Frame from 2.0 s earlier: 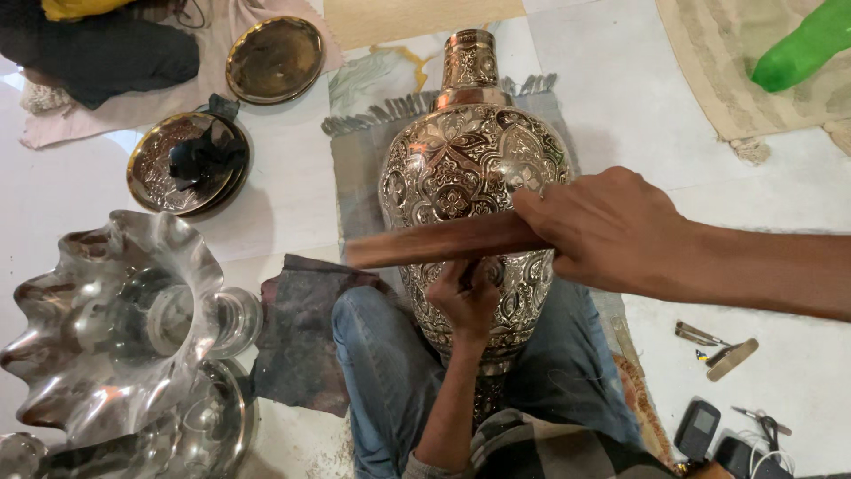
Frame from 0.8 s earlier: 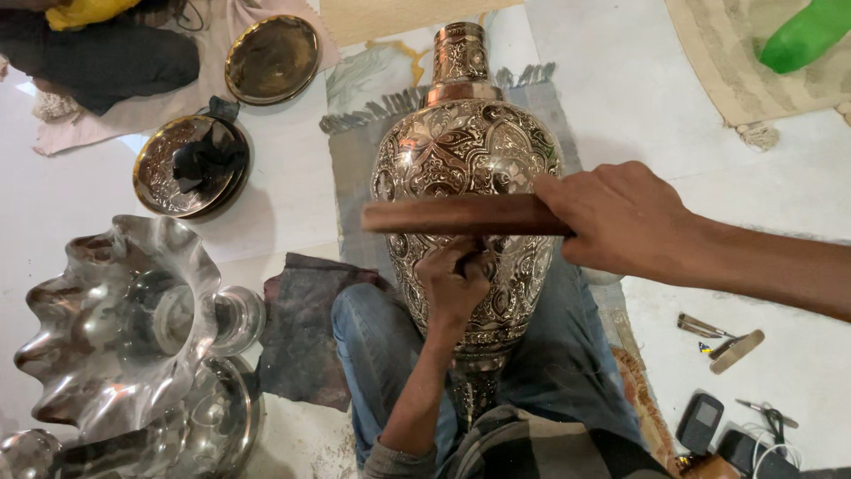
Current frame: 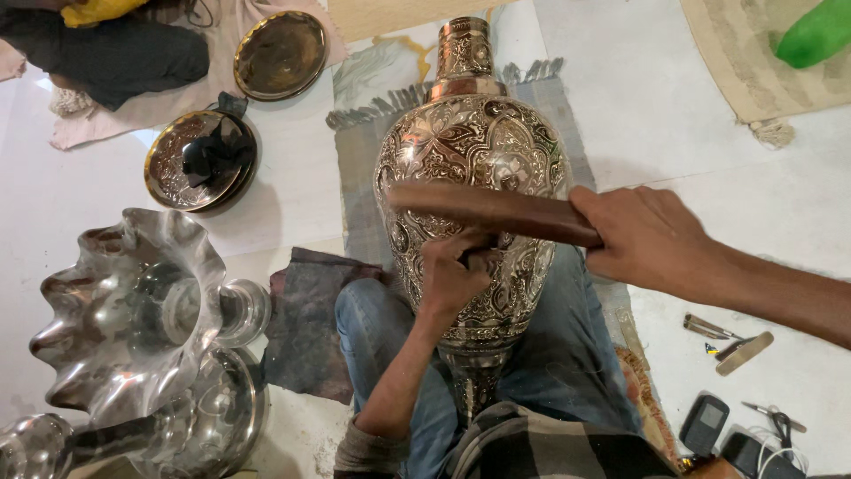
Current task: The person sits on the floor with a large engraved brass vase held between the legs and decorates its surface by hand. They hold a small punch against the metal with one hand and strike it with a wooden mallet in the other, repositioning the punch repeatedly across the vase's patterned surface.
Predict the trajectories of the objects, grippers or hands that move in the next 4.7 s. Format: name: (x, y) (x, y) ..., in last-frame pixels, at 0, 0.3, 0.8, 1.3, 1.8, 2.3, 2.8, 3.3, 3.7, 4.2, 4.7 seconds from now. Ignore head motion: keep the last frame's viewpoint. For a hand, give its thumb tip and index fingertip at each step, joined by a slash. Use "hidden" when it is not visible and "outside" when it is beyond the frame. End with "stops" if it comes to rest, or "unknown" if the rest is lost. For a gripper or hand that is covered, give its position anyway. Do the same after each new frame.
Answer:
wooden mallet stick: (503, 213) (516, 189) (525, 217) (555, 202) (551, 224) (592, 228) (615, 255) (590, 264) (580, 242) (637, 232) (604, 250)
small dark metal punch: (479, 249) (489, 241) (493, 248) (501, 246) (514, 250) (529, 258) (528, 246) (529, 254) (533, 258) (538, 264) (542, 269)
left hand: (475, 251)/(496, 231) (481, 252)/(496, 232) (482, 256)/(505, 234) (488, 265)/(509, 242) (493, 266)/(521, 247) (494, 269)/(539, 250) (498, 267)/(536, 232) (498, 267)/(546, 245) (499, 271)/(545, 250) (502, 271)/(543, 259) (502, 275)/(540, 266)
right hand: (597, 256)/(593, 221) (590, 248)/(594, 216) (602, 276)/(609, 245) (596, 271)/(608, 253) (604, 297)/(610, 273) (587, 302)/(593, 279) (581, 332)/(593, 319) (617, 334)/(627, 318) (611, 320)/(621, 302) (601, 306)/(617, 292) (583, 329)/(593, 314)

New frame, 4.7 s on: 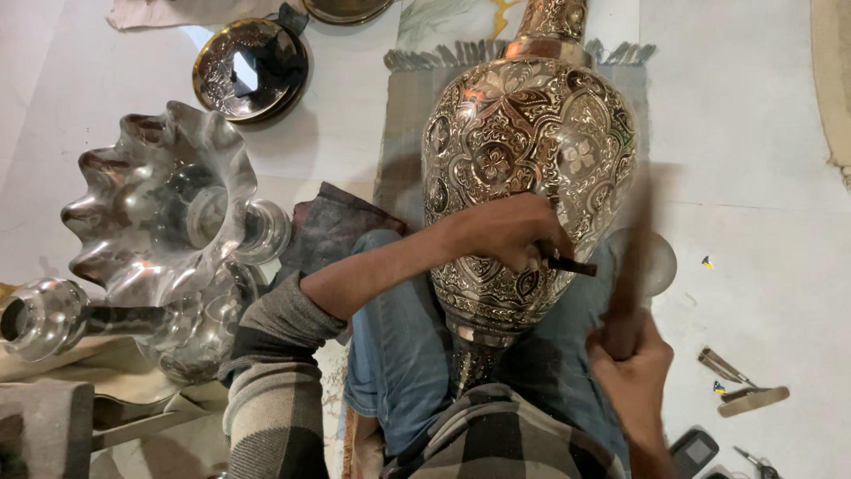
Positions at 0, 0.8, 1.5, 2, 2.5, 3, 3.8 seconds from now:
wooden mallet stick: (637, 263) (651, 309) (637, 319) (606, 307) (628, 312) (611, 309) (523, 230)
small dark metal punch: (569, 266) (563, 282) (555, 287) (550, 292) (566, 252) (336, 283) (487, 252)
left hand: (525, 262)/(567, 263) (530, 270)/(554, 272) (522, 274)/(535, 270) (519, 274)/(541, 285) (533, 254)/(576, 250) (359, 280)/(353, 286) (486, 234)/(480, 212)
right hand: (591, 336)/(606, 324) (574, 337)/(586, 341) (571, 327)/(584, 326) (558, 325)/(580, 324) (560, 331)/(576, 331) (553, 362)/(569, 348) (589, 310)/(587, 248)

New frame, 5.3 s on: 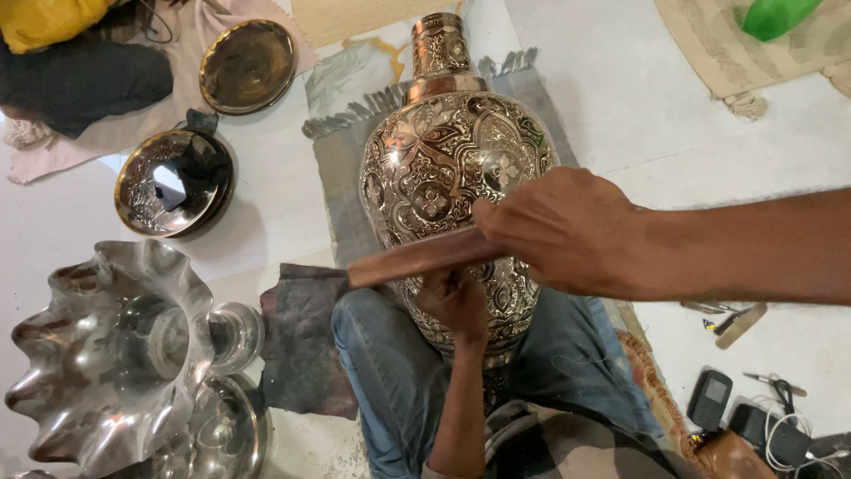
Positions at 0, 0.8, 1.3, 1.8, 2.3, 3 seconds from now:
wooden mallet stick: (445, 251) (457, 234) (445, 202) (481, 199) (513, 201) (559, 193)
small dark metal punch: (449, 281) (455, 269) (460, 251) (474, 240) (488, 246) (499, 249)
left hand: (456, 264)/(459, 257) (464, 252)/(453, 231) (454, 259)/(464, 230) (460, 255)/(477, 232) (466, 260)/(488, 235) (478, 268)/(503, 238)
right hand: (545, 234)/(519, 216) (557, 242)/(533, 216) (552, 245)/(538, 196) (578, 250)/(569, 211) (592, 268)/(596, 236) (578, 276)/(598, 260)

